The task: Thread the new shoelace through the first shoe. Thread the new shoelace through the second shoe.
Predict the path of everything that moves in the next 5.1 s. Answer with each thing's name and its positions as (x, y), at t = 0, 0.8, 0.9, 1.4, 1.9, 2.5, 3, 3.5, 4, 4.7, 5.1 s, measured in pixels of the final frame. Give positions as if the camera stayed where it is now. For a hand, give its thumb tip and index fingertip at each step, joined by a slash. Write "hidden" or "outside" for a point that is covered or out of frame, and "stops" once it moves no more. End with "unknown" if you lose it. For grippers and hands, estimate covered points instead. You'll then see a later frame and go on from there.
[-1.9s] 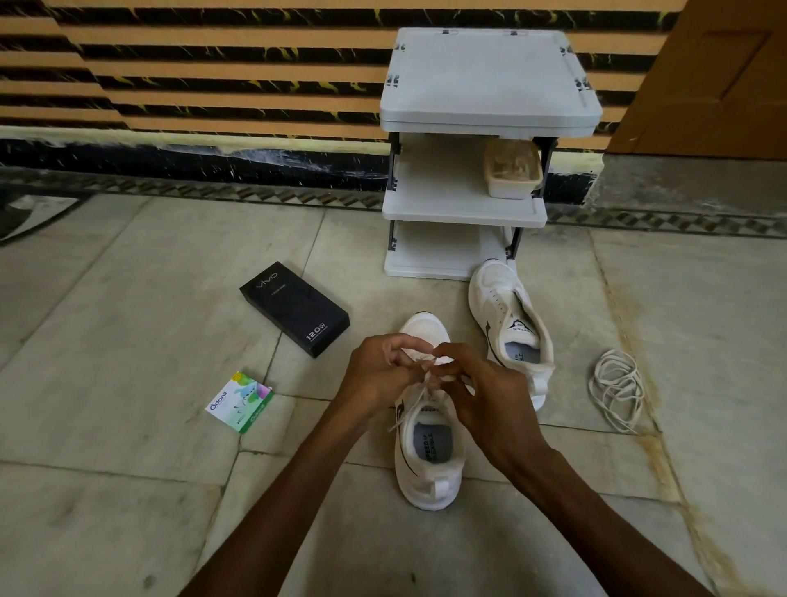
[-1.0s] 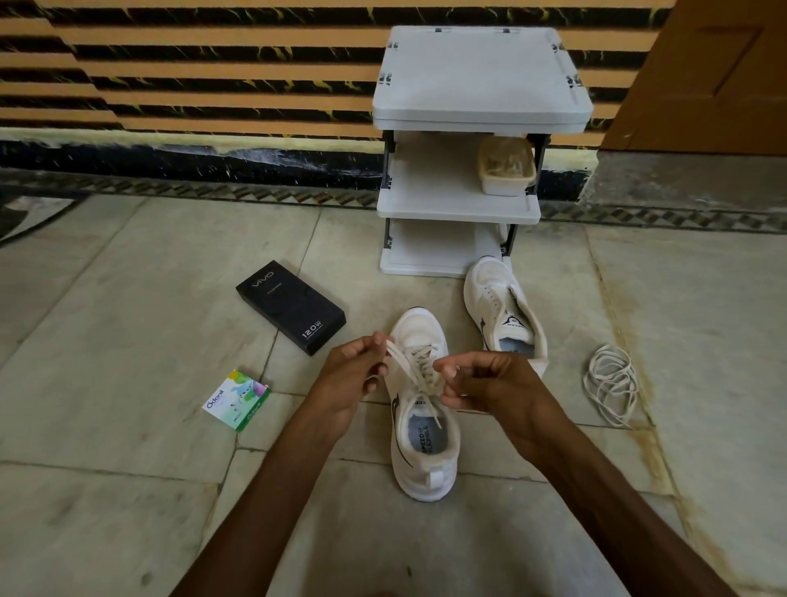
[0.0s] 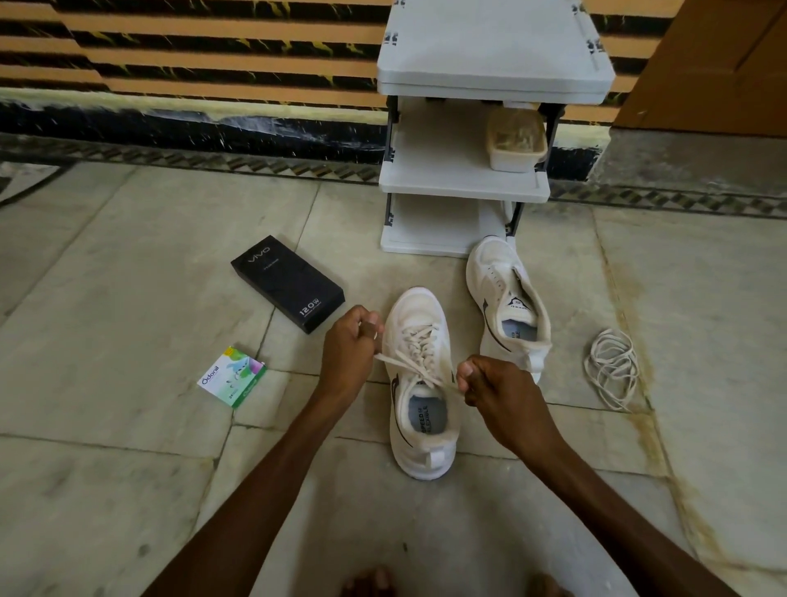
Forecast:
white sneaker (left of the pair): (421, 384) (421, 384) (421, 384) (422, 362) (406, 303) (411, 296) stops
white sneaker (right of the pair): (508, 306) (508, 306) (508, 306) (508, 306) (508, 306) (505, 308) (508, 314) (501, 369) (509, 398) stops
white shoelace: (610, 368) (610, 368) (610, 368) (610, 368) (610, 368) (610, 368) (610, 368) (610, 368) (609, 356) (575, 391) (568, 370)
white shoelace: (418, 359) (419, 358) (419, 360) (419, 339) (405, 283) (423, 273) stops
left hand: (371, 313)/(379, 332) (393, 326)/(392, 351) (403, 344)/(398, 362) (415, 364)/(400, 345) (398, 306)/(386, 299) (425, 275)/(415, 260) (507, 295)/(490, 280) (495, 361)/(487, 334) (530, 365)/(539, 348) (575, 365)/(582, 365) (572, 359)/(588, 328)
right hand: (466, 357)/(465, 393) (446, 371)/(456, 384) (428, 381)/(450, 366) (437, 358)/(447, 356) (421, 298)/(430, 300) (502, 279)/(499, 274) (534, 296)/(532, 289) (536, 365)/(528, 357) (598, 380)/(591, 377) (606, 364)/(601, 374) (621, 349)/(602, 354)

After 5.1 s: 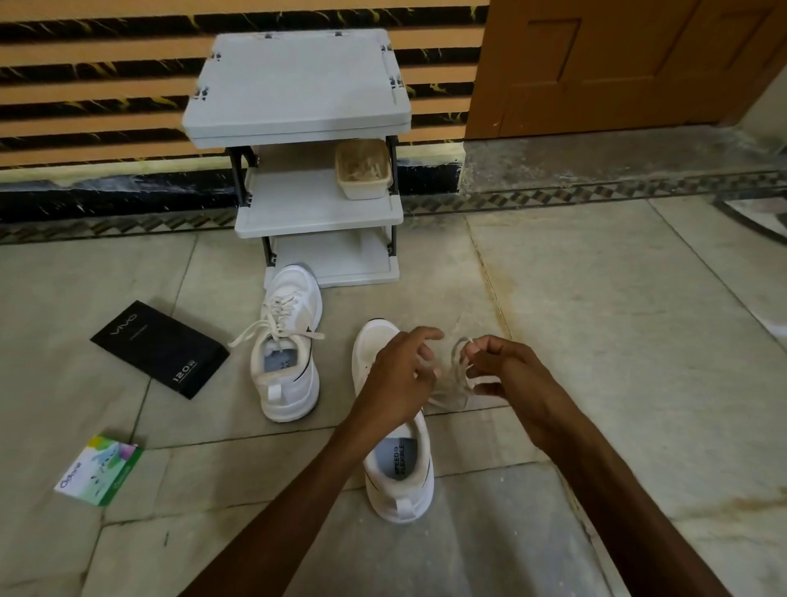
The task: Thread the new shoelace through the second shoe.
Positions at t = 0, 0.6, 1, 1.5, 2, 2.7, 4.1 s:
white shoelace: (453, 375) (464, 381) (474, 400) (475, 399) (478, 408) (445, 369) (447, 378)
left hand: (436, 369)/(446, 336) (433, 281)/(438, 311) (458, 320)/(465, 351) (386, 334)/(387, 347) (383, 345)/(382, 353) (257, 314)/(264, 302) (329, 335)/(343, 340)
right hand: (470, 352)/(455, 361) (514, 336)/(512, 356) (461, 338)/(457, 353) (504, 355)/(505, 368) (385, 354)/(383, 356) (452, 370)/(442, 371) (468, 371)/(457, 372)

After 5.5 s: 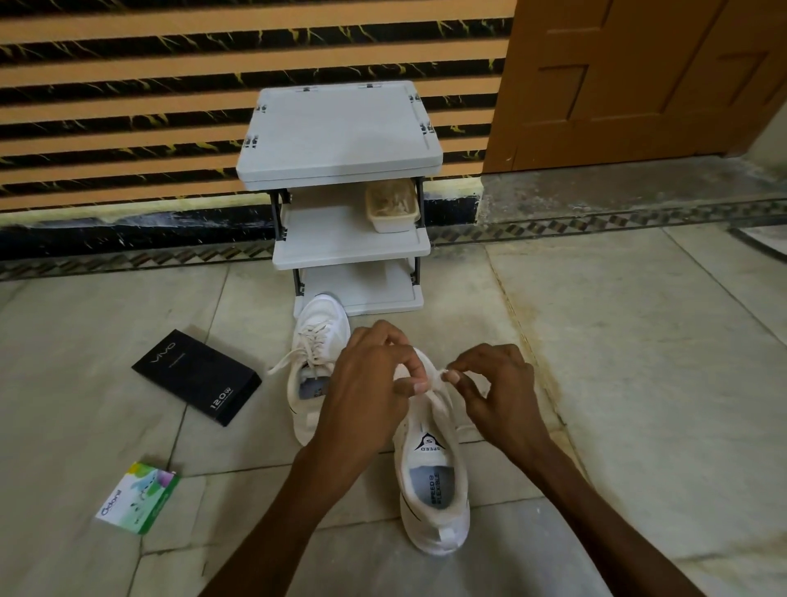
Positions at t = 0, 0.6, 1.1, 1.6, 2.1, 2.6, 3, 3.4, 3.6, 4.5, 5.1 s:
white shoelace: (445, 388) (438, 396) (438, 378) (431, 374) (421, 401) (411, 411) (398, 399) (399, 382) (396, 382) (367, 416) (352, 418)
left hand: (421, 381)/(425, 383) (404, 384)/(422, 387) (414, 358)/(422, 361) (414, 341)/(419, 341) (434, 376)/(435, 376) (432, 377)/(430, 380) (406, 355)/(418, 356) (393, 333)/(401, 336) (381, 329)/(390, 331) (377, 371)/(373, 359) (341, 359)/(355, 358)
right hand: (449, 372)/(447, 375) (441, 385)/(434, 380) (486, 396)/(480, 395) (478, 388)/(470, 388) (435, 362)/(434, 362) (440, 371)/(430, 366) (457, 384)/(452, 390) (477, 399)/(469, 407) (478, 402)/(471, 403) (388, 369)/(383, 374) (356, 362)/(352, 375)

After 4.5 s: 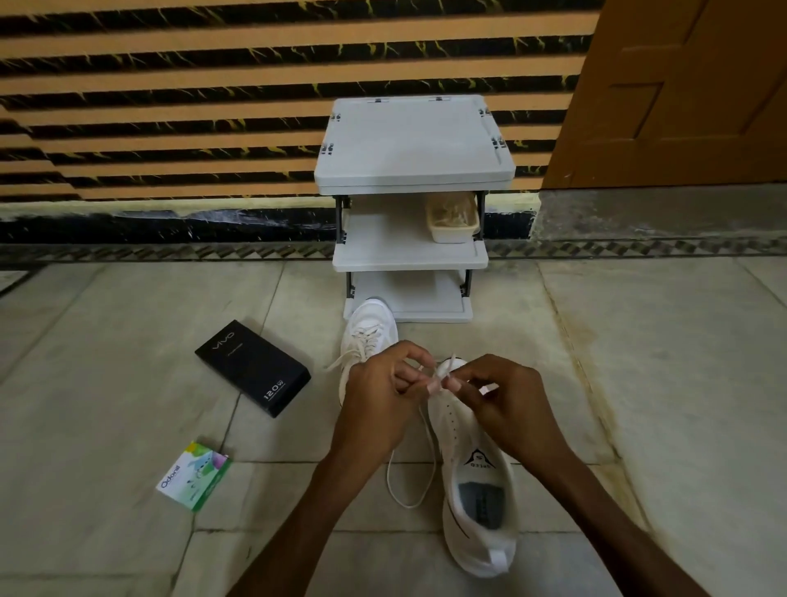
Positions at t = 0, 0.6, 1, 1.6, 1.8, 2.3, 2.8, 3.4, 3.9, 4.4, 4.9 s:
white shoelace: (424, 425) (409, 425) (406, 421) (422, 342) (431, 328) (462, 379) (464, 383) (419, 339) (391, 346) (463, 400) (460, 385)
left hand: (436, 381)/(434, 368) (402, 365)/(415, 365) (404, 359)/(409, 365) (342, 301)/(343, 293) (322, 301)/(324, 297) (435, 365)/(452, 359) (455, 361)/(470, 360) (361, 321)/(364, 322) (353, 319)/(357, 315) (475, 368)/(499, 352) (464, 345)/(476, 341)
right hand: (447, 380)/(443, 384) (417, 370)/(410, 382) (411, 361)/(408, 395) (442, 331)/(439, 374) (459, 323)/(455, 372) (479, 349)/(478, 379) (460, 347)/(466, 382) (464, 336)/(471, 384) (473, 329)/(485, 382) (480, 340)/(485, 384) (493, 339)/(497, 381)

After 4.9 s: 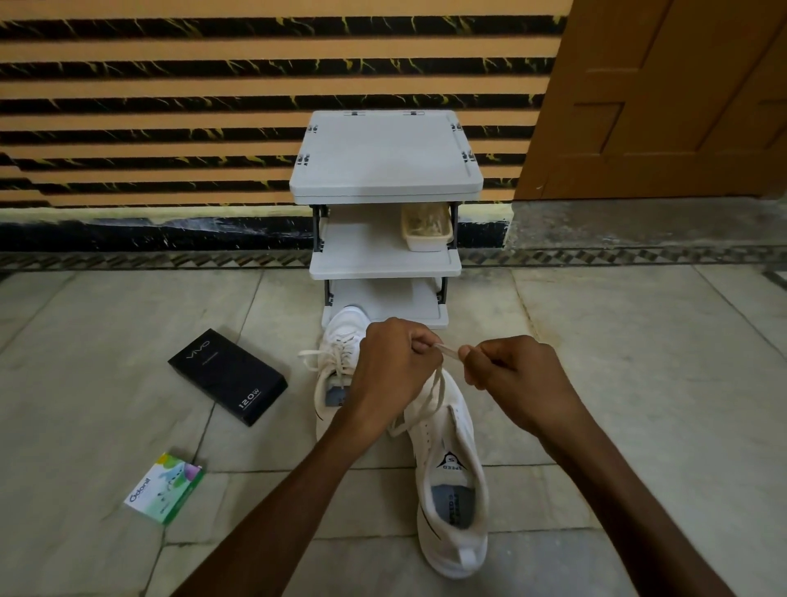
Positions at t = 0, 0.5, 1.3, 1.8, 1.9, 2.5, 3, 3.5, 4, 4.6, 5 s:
white shoelace: (430, 388) (487, 326) (557, 489) (564, 455) (561, 456) (553, 450) stops
left hand: (435, 349)/(446, 345) (482, 290)/(493, 262) (495, 370)/(498, 362) (445, 387)/(450, 380) (438, 391)/(441, 381) (430, 424)/(424, 414) (417, 426)/(420, 413) stops
right hand: (461, 343)/(464, 383) (562, 275)/(534, 299) (506, 397)/(510, 378) (454, 391)/(456, 392) (450, 395)/(451, 396) (443, 411)/(440, 410) (439, 403)/(443, 416) (436, 405)/(442, 418) (436, 402)/(436, 408) (435, 409)/(434, 414) (436, 407)/(437, 415)

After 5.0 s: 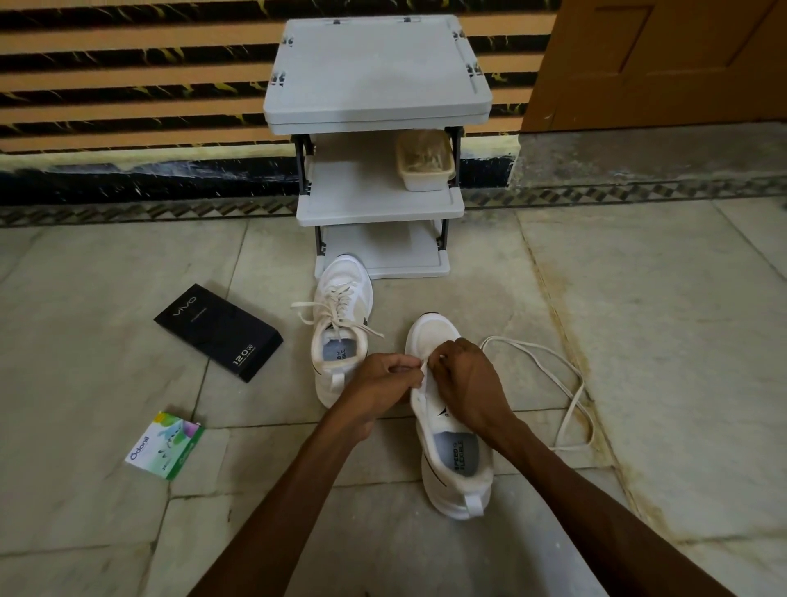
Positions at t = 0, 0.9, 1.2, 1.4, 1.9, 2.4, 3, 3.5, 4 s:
white shoelace: (559, 391) (558, 390) (559, 391) (559, 390) (560, 391) (558, 389) (561, 391) (497, 354) (530, 381)
left hand: (420, 377)/(423, 362) (420, 375)/(424, 360) (420, 374)/(422, 359) (424, 375)/(423, 361) (425, 371)/(426, 364) (414, 358)/(420, 355) (420, 355)/(424, 360) (354, 209)/(364, 206) (413, 346)/(422, 354)
right hand: (439, 358)/(439, 365) (437, 361)/(434, 359) (435, 374)/(429, 372) (431, 373)/(429, 373) (439, 370)/(430, 370) (437, 368)/(428, 369) (445, 353)/(449, 380) (440, 383)/(453, 406) (441, 382)/(445, 403)

